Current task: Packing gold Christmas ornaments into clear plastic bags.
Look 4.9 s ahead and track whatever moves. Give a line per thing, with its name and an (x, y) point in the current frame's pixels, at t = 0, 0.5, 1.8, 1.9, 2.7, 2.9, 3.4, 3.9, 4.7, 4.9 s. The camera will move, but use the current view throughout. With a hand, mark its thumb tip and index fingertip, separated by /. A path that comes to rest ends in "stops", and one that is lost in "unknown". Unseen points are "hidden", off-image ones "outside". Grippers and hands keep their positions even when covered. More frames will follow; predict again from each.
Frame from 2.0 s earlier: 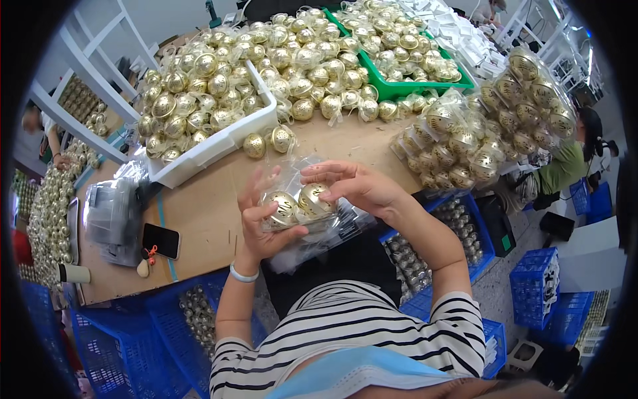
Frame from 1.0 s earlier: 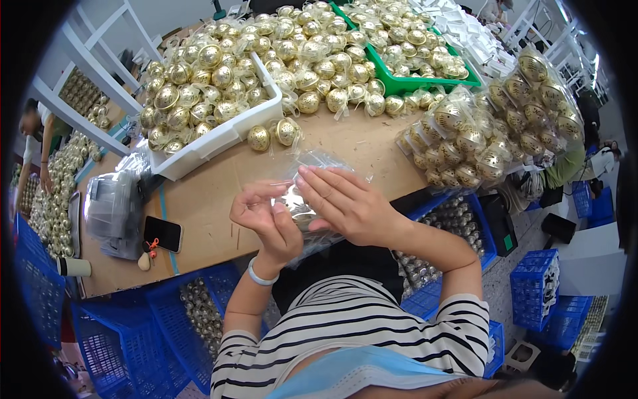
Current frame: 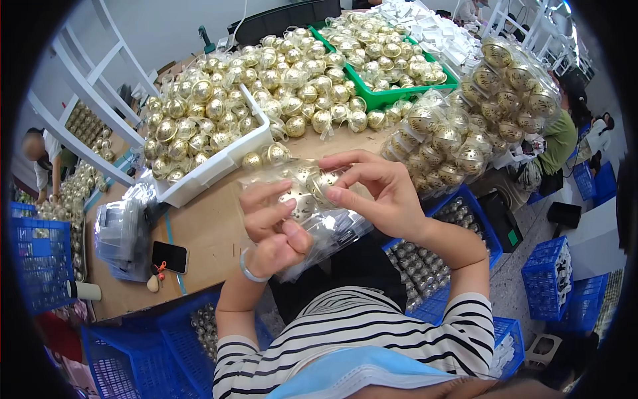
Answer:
filled clear pack of gold ornaments: (304, 194) (335, 211) (466, 120) stops
clear plastic package: (306, 237) (306, 237) (306, 237) (306, 237) (314, 215) (309, 216) (306, 208) (265, 219) (251, 222) (248, 215)
left hand: (293, 210)/(273, 230) (305, 213)/(286, 216) (275, 179)/(273, 170) (272, 176)/(269, 166) (321, 227)/(312, 193) (325, 225)/(309, 190) (300, 214)/(276, 186) (270, 227)/(223, 190) (279, 212)/(259, 199) (279, 209)/(259, 200)
right hand: (332, 201)/(332, 197) (349, 204)/(327, 169) (325, 188)/(326, 168) (325, 185)/(325, 166) (333, 230)/(337, 232) (326, 194)/(330, 172) (328, 218)/(332, 190) (498, 302)/(488, 321) (329, 247)/(333, 160) (314, 222)/(316, 173)

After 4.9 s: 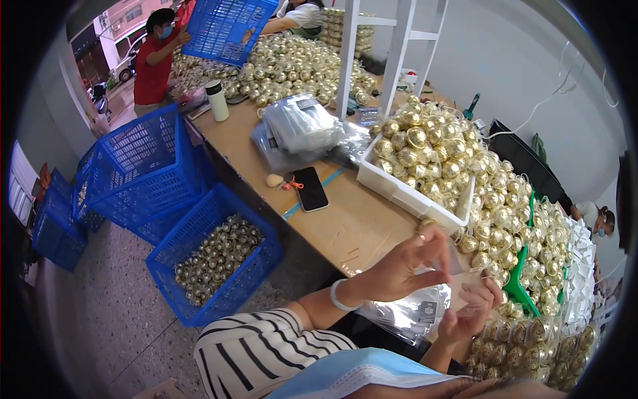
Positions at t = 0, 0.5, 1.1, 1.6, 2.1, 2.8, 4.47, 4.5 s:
clear plastic package: (444, 271) (437, 295) (422, 281) (422, 286) (429, 291) (422, 299) (412, 303) (411, 303)
left hand: (448, 287)/(446, 269) (434, 301)/(424, 290) (419, 279)/(420, 263) (411, 264)/(411, 266) (410, 320)/(423, 301) (407, 330)/(411, 308) (382, 310)/(412, 286) (382, 310)/(412, 285)
right hand: (438, 313)/(465, 290) (463, 329)/(483, 266) (431, 299)/(434, 277) (432, 293)/(441, 292) (435, 308)/(444, 297) (440, 302)/(444, 277) (442, 322)/(467, 309) (444, 320)/(469, 310)

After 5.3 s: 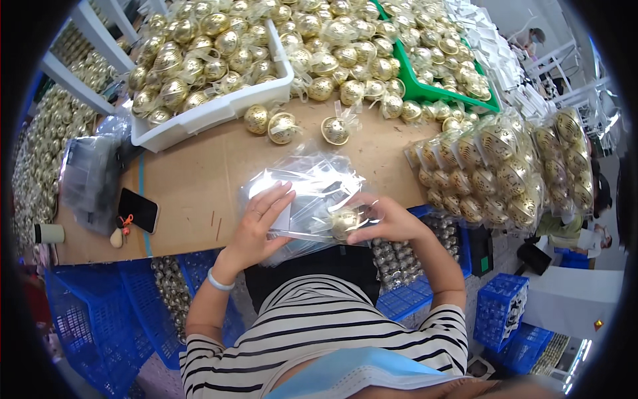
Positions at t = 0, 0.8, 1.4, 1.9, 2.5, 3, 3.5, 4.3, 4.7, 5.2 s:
clear plastic package: (304, 207) (307, 199) (308, 198) (312, 196) (307, 197) (301, 197) (305, 198) (309, 198) (306, 193) (299, 196)
gold ball ornament: (344, 222) (277, 182) (269, 182) stops
gold ball ornament: (336, 130) (336, 130) (350, 134) (382, 172) (294, 213) (277, 215) (277, 215) (277, 215) hidden hidden
gold ball ornament: (283, 128) (283, 128) (283, 128) (283, 128) (283, 128) (283, 128) (379, 143) (341, 202) (299, 176) (300, 176)
left hand: (292, 237)/(291, 191) (292, 235)/(297, 195) (293, 233)/(294, 195) (291, 229)/(291, 189) (292, 236)/(295, 196) (294, 234)/(300, 198) (295, 232)/(298, 195) (292, 232)/(301, 193) (294, 229)/(309, 195) (296, 229)/(308, 194)
right hand: (347, 236)/(339, 201) (297, 202)/(291, 175) (348, 146)/(355, 117) (382, 189)/(385, 159) (306, 223)/(291, 202) (340, 145)/(343, 138) (364, 162)/(386, 127) (345, 215)/(338, 182) (311, 191)/(313, 166) (250, 130)/(262, 117)

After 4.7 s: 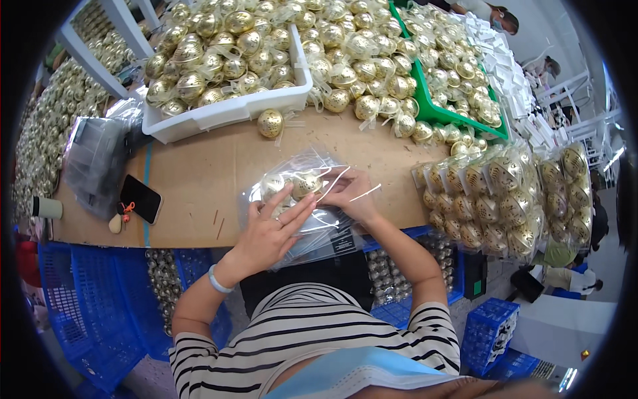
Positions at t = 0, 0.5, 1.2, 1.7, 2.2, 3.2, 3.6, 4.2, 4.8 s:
gold ball ornament: (270, 123) (269, 119) (394, 165) (391, 188) (327, 215) (309, 215) stops
gold ball ornament: hidden hidden hidden hidden hidden hidden (440, 58) (386, 176) (384, 196)
gold ball ornament: hidden hidden hidden hidden hidden hidden (453, 69) (387, 165) (406, 164)
left hand: (295, 237)/(313, 205) (297, 237)/(313, 204) (293, 236)/(310, 202) (293, 235)/(309, 200) (292, 239)/(309, 201) (295, 236)/(320, 218) (288, 240)/(316, 219) (304, 236)/(317, 209) (308, 233)/(329, 198)
right hand: (316, 200)/(320, 176) (261, 133)/(274, 122) (380, 187)/(398, 155) (388, 200)/(396, 176) (334, 223)/(325, 198) (418, 55)/(438, 70) (421, 52)/(447, 63) (381, 183)/(379, 152) (370, 215)/(384, 183)

